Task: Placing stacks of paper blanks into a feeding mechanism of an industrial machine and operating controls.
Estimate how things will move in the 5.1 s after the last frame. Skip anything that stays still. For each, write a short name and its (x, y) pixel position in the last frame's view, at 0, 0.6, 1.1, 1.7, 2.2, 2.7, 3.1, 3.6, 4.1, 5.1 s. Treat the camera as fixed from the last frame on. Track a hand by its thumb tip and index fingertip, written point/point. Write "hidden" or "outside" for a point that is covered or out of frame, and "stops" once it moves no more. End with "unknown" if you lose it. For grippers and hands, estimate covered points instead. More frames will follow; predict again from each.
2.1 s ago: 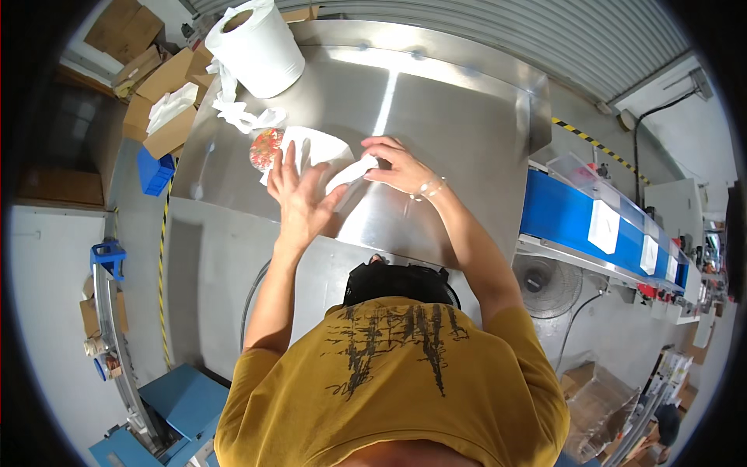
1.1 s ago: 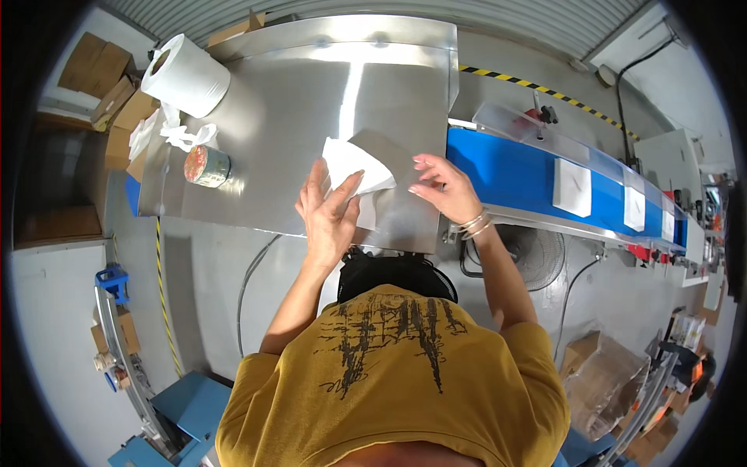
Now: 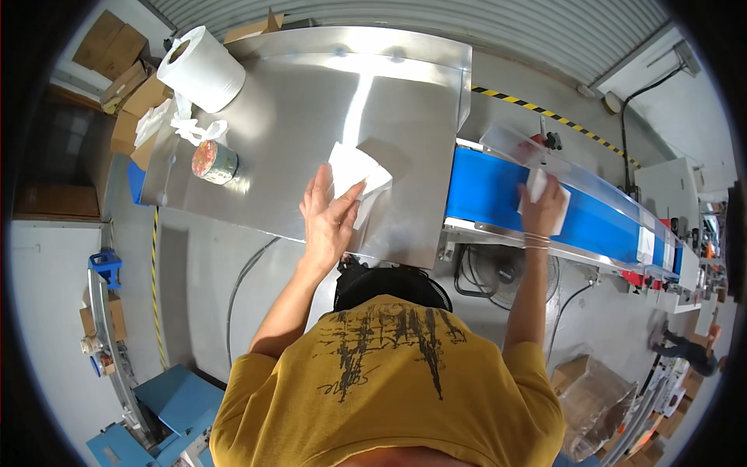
white folded napkin stack: (357, 173) (348, 167) (346, 163) (328, 154) (330, 164) (316, 171) (328, 170) (349, 173) (386, 176) (502, 220)
white napkin bundle: (544, 201) (608, 225) (608, 225) (608, 225) hidden hidden hidden hidden hidden hidden
white napkin bundle: hidden (480, 184) (647, 234) (647, 234) (647, 234) (647, 234) (647, 234) hidden hidden hidden
white napkin bundle: hidden hidden hidden (367, 180) (593, 220) (593, 220) (593, 220) (593, 220) (593, 220) hidden
white napkin bundle: hidden hidden hidden hidden hidden hidden (339, 184) (359, 191) (429, 192) (635, 232)
left hand: (353, 207)/(360, 186) (346, 197)/(348, 174) (345, 198)/(354, 180) (338, 192)/(342, 170) (330, 198)/(337, 176) (319, 208)/(332, 184) (329, 208)/(347, 195) (339, 212)/(352, 191) (319, 194)/(322, 182) (487, 200)/(493, 187)
right hand: (519, 188)/(540, 178) (500, 180)/(500, 178) (386, 189)/(386, 159) (415, 178)/(416, 170) (496, 184)/(514, 167) (357, 192)/(356, 166) (366, 204)/(364, 177) (369, 204)/(371, 186) (425, 185)/(431, 174) (509, 200)/(503, 199)

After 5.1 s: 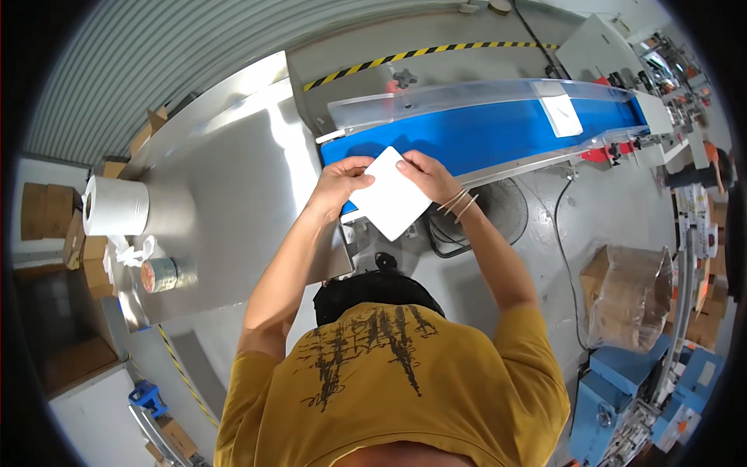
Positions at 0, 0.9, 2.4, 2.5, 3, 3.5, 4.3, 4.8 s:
white folded napkin stack: (390, 193) (576, 128) hidden hidden hidden hidden hidden hidden
left hand: (375, 179)/(378, 162) (348, 238)/(353, 231) outside outside outside outside (474, 456)/(483, 453) (474, 465)/(481, 463)
right hand: (401, 165)/(400, 166) (503, 209)/(524, 209) (328, 423)/(328, 420) (335, 427)/(334, 424) outside outside outside outside

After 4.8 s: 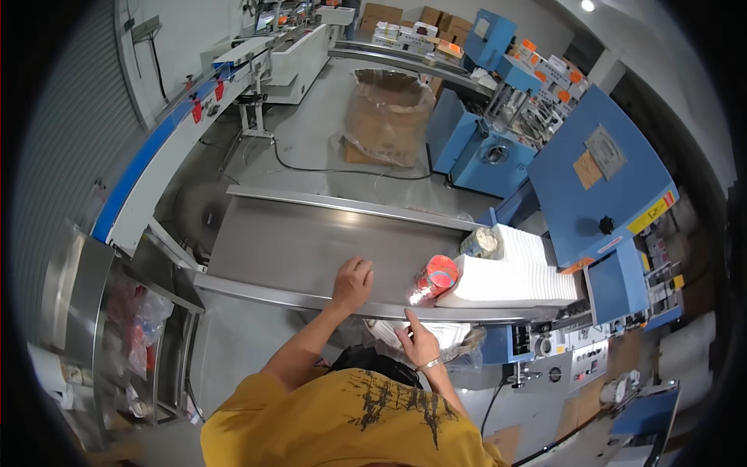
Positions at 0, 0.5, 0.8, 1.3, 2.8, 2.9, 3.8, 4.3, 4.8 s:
left hand: (370, 274)/(370, 264) (378, 279)/(378, 270) (376, 279)/(377, 270) (360, 271)/(361, 262) (335, 260)/(333, 253) stops
right hand: (396, 332)/(407, 312) (398, 329)/(410, 314) (396, 328)/(409, 313) (399, 339)/(406, 319) (402, 345)/(402, 336) (401, 345)/(402, 336) (407, 347)/(404, 335) (407, 347)/(408, 336) (411, 346)/(409, 340)

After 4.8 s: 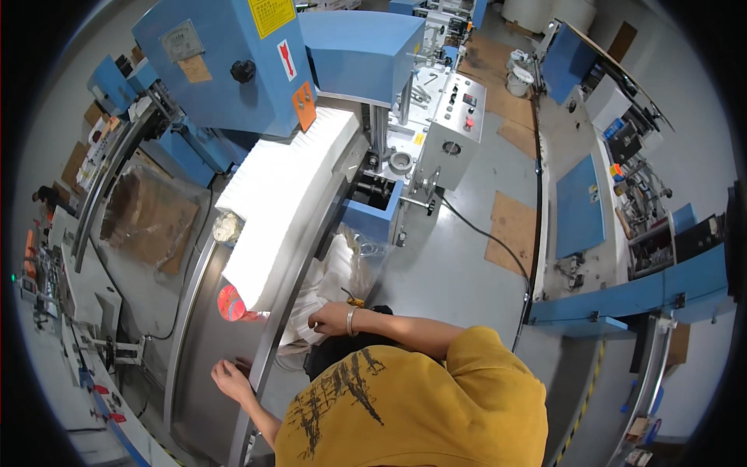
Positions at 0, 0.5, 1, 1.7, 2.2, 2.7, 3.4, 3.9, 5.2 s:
right hand: (318, 331)/(313, 327) (317, 333)/(314, 328) (321, 330)/(314, 329) (319, 329)/(322, 326) (365, 242)/(362, 270) (351, 259)/(349, 264) (334, 281)/(332, 285) (330, 288)/(328, 292) (331, 299)/(330, 300)

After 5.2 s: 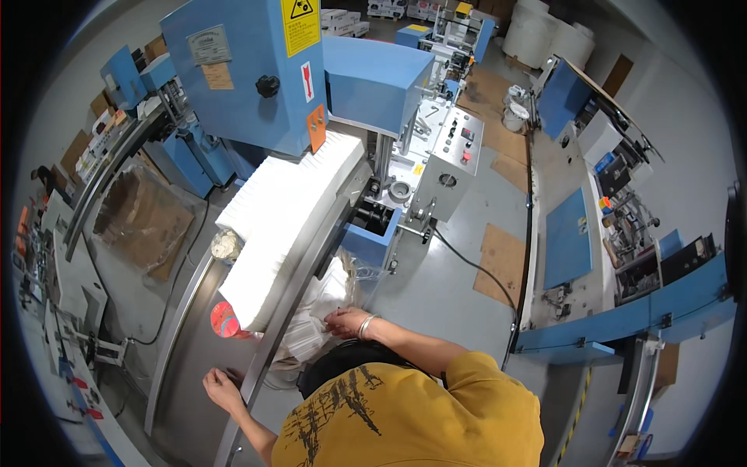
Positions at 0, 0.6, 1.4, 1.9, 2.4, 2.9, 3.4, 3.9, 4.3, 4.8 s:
left hand: (216, 371)/(213, 371) (216, 369)/(214, 369) (219, 372)/(217, 370) (219, 374)/(212, 371) (349, 312)/(332, 301) (467, 290)/(462, 287) (465, 266)/(454, 265) (492, 253)/(467, 255) (515, 254)/(494, 263) (505, 255)/(487, 262)
right hand: (326, 318)/(324, 320) (328, 321)/(326, 321) (290, 334)/(288, 330) (350, 346)/(350, 339) (470, 313)/(466, 317) (488, 300)/(483, 304) (485, 260)/(481, 263) (510, 250)/(503, 244) (519, 238)/(510, 233) (510, 243)/(500, 232)

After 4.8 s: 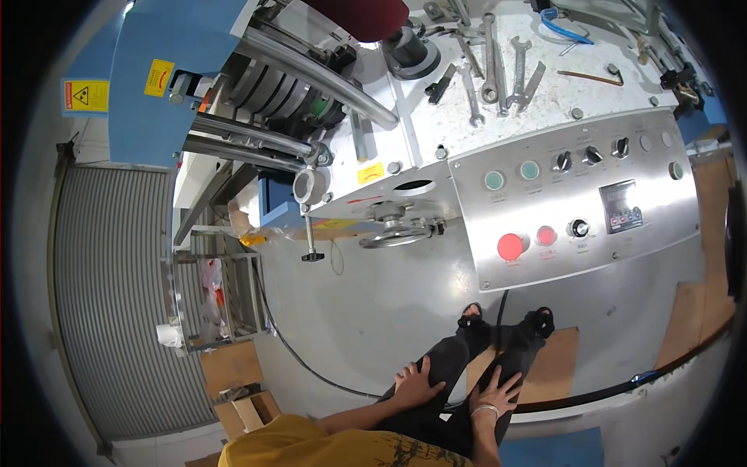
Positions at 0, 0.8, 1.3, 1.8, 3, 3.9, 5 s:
black adjustment knob: hidden hidden (669, 98) (678, 115) hidden (684, 98) (689, 104)
left hand: (442, 384)/(424, 357) (575, 80)/(552, 40) outside outside unknown
right hand: (478, 389)/(502, 368) (625, 290)/(630, 279) (668, 109)/(681, 105) (654, 125)/(667, 115) (665, 107)/(674, 106) (686, 80)/(675, 96) (688, 85)/(679, 100)

